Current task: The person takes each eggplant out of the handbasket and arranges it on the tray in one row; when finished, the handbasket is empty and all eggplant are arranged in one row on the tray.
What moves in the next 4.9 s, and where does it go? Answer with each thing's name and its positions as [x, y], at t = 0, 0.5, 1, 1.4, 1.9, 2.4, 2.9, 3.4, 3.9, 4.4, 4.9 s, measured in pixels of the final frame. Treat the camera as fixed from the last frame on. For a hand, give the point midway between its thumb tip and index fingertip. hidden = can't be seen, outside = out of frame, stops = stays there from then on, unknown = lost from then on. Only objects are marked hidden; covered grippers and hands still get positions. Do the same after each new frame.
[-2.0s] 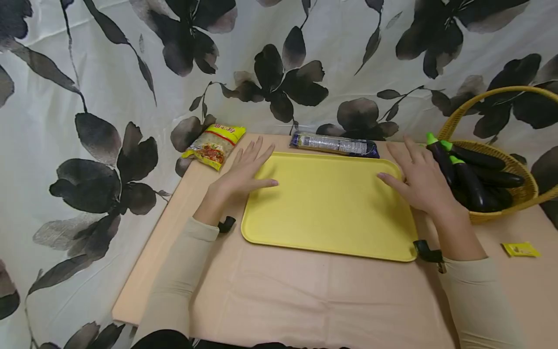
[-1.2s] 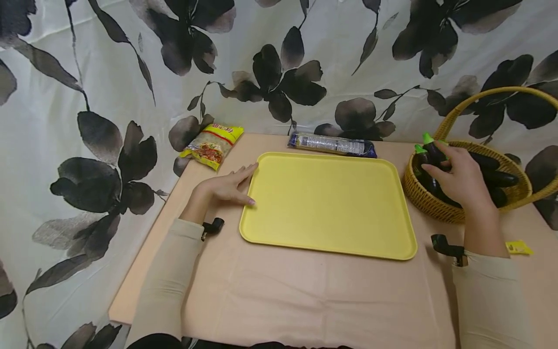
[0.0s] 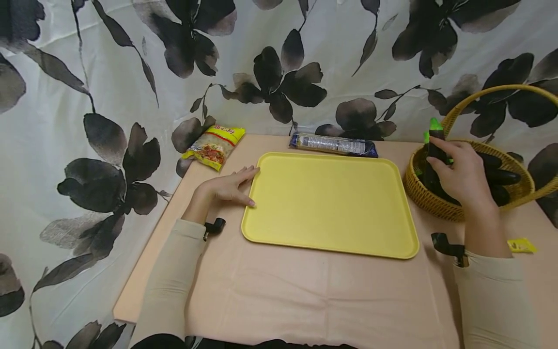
small dark purple eggplant with green stem: [439, 151] [386, 156] [336, 164] [314, 175] [295, 183] [287, 186] [279, 187] [274, 187] [268, 187] stops
right hand: [433, 143] [385, 144] [331, 156] [307, 168] [287, 177] [278, 179] [269, 178] [264, 179] [272, 172] [289, 163] [319, 157]

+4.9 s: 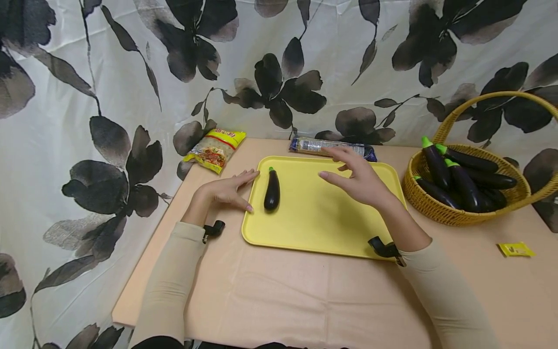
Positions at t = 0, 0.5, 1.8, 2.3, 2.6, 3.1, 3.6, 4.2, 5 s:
dark purple eggplant with green stem: [436, 163] [436, 163] [435, 158] [434, 159] [432, 159] [432, 159] [436, 156] [440, 145] [401, 146]
right hand: [319, 161] [356, 147] [431, 146] [431, 150] [432, 152] [434, 155] [436, 150] [438, 135] [401, 133]

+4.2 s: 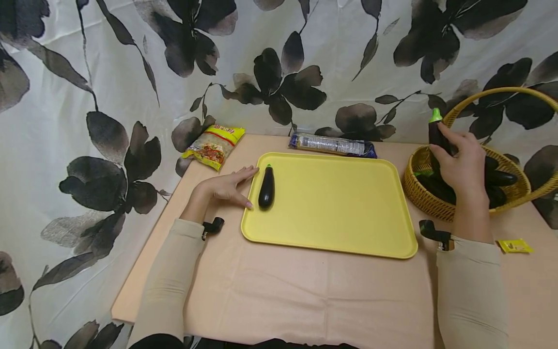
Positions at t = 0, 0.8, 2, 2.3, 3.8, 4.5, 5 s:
dark purple eggplant with green stem: [440, 142] [402, 143] [331, 166] [316, 173] [288, 188] stops
right hand: [439, 131] [401, 130] [326, 159] [309, 167] [279, 183] stops

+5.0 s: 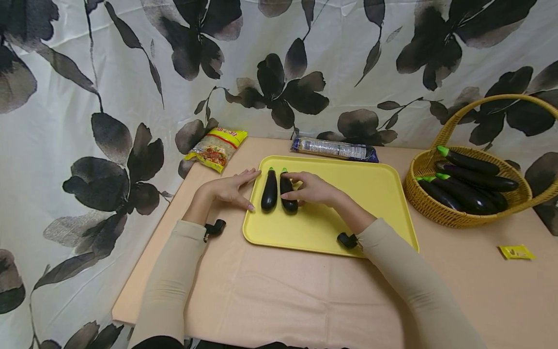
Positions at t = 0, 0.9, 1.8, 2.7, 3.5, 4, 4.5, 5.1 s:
dark purple eggplant with green stem: [465, 194] [465, 194] [465, 194] [465, 194] [462, 185] [460, 185] [459, 184] [448, 169]
right hand: [280, 186] [327, 166] [391, 142] [434, 149] [446, 176] [450, 181] [453, 182] [445, 156]

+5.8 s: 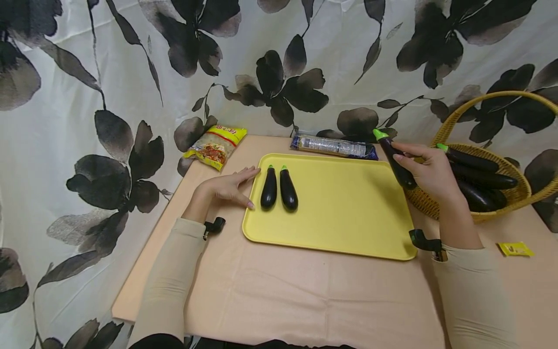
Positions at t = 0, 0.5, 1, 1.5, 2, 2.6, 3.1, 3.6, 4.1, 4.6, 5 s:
dark purple eggplant with green stem: [397, 162] [368, 171] [353, 174] [333, 185] [321, 193] [314, 191] [308, 191] [304, 190] stops
right hand: [394, 148] [362, 160] [345, 165] [322, 178] [310, 188] [304, 189] [300, 187] [298, 187] [298, 187] [302, 180] [324, 160]

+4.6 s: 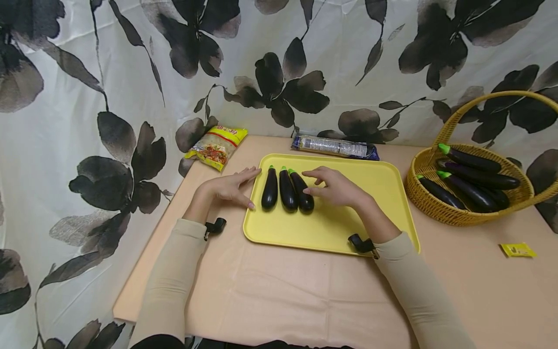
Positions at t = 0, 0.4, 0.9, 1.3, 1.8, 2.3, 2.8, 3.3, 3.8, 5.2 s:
dark purple eggplant with green stem: [469, 192] [469, 192] [469, 192] [469, 192] [469, 192] [469, 192] [469, 192] [465, 193] [461, 193] [444, 198]
right hand: [302, 182] [324, 163] [367, 151] [393, 147] [416, 145] [434, 152] [438, 162] [436, 167] [433, 173] [439, 170]

